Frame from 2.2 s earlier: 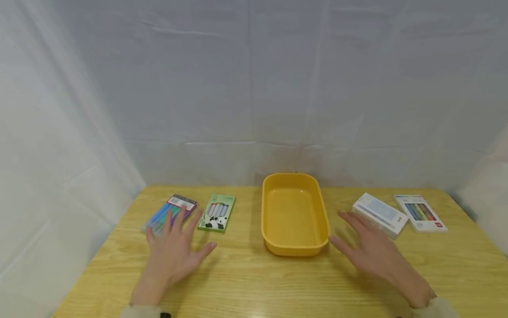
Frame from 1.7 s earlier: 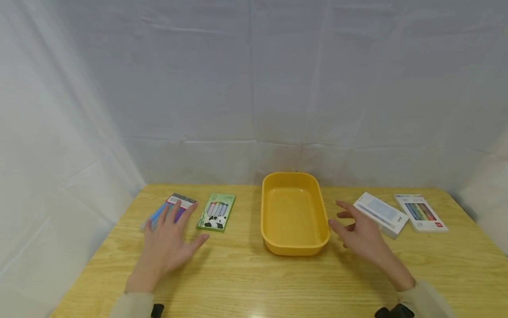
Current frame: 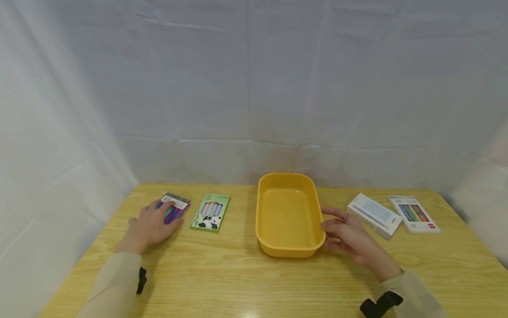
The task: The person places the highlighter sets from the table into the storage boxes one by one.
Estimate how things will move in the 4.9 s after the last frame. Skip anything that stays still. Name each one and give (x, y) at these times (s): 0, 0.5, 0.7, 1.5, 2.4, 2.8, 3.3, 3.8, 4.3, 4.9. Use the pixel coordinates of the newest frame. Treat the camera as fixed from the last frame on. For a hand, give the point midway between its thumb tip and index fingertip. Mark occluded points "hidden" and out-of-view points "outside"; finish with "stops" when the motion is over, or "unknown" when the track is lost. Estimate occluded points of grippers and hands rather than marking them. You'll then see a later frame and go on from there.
clear pack of colored highlighters: (163, 215) (163, 215) (163, 215) (164, 215) (166, 218) (169, 216) (180, 210) (193, 207) (203, 206) (217, 205)
left hand: (175, 209) (174, 209) (174, 209) (175, 211) (176, 215) (178, 213) (186, 207) (197, 207) (208, 207) (222, 208)

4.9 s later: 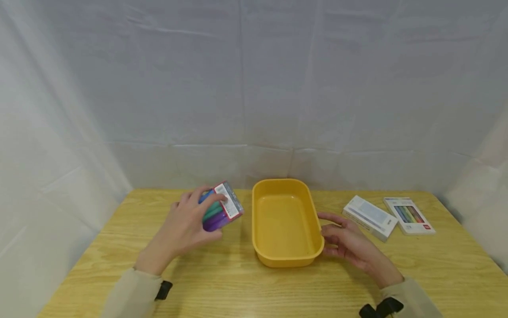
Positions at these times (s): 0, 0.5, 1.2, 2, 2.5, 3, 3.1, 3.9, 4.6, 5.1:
clear pack of colored highlighters: (212, 209) (227, 212) (246, 216) (271, 219) (282, 221) (290, 221) (291, 221) (288, 226) (286, 231) (285, 232)
left hand: (218, 212) (232, 214) (251, 221) (275, 226) (283, 227) (291, 227) (291, 227) (291, 232) (291, 235) (290, 236)

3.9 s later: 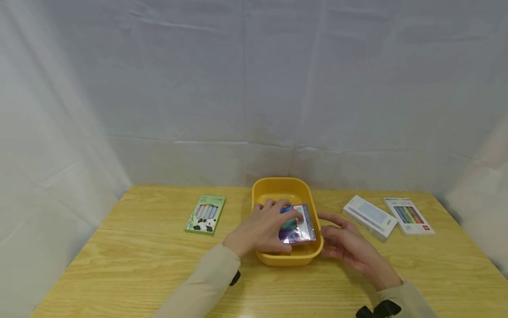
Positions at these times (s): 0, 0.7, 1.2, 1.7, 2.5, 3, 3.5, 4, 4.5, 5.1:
left hand: (290, 231) (291, 233) (289, 235) (289, 222) (247, 200) (227, 200) (218, 200) (214, 203) stops

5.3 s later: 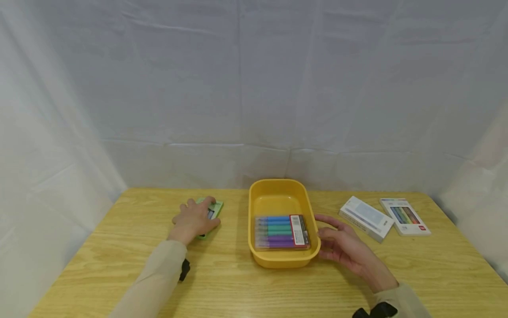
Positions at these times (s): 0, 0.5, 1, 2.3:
green panda highlighter box: (202, 217) (206, 211) (215, 203) (272, 195)
left hand: (212, 209) (216, 204) (225, 199) (276, 199)

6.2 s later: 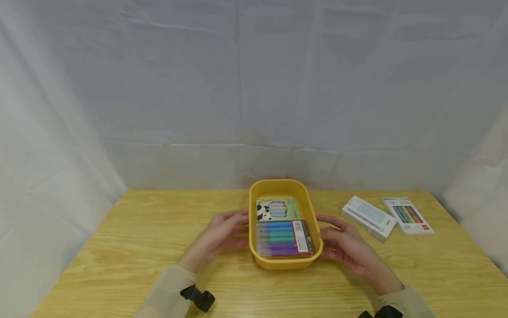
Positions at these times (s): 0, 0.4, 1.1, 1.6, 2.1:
right hand: (308, 222) (308, 222) (308, 225) (310, 226) (320, 224)

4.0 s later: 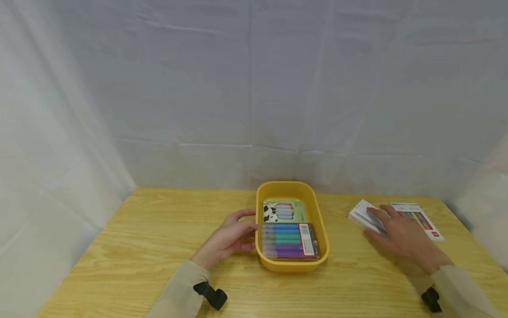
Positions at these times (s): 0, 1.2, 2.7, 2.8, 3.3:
white box with pale blue panel: (376, 222) (374, 222) (354, 214) (351, 214) (340, 213)
right hand: (356, 218) (355, 220) (336, 216) (334, 216) (322, 216)

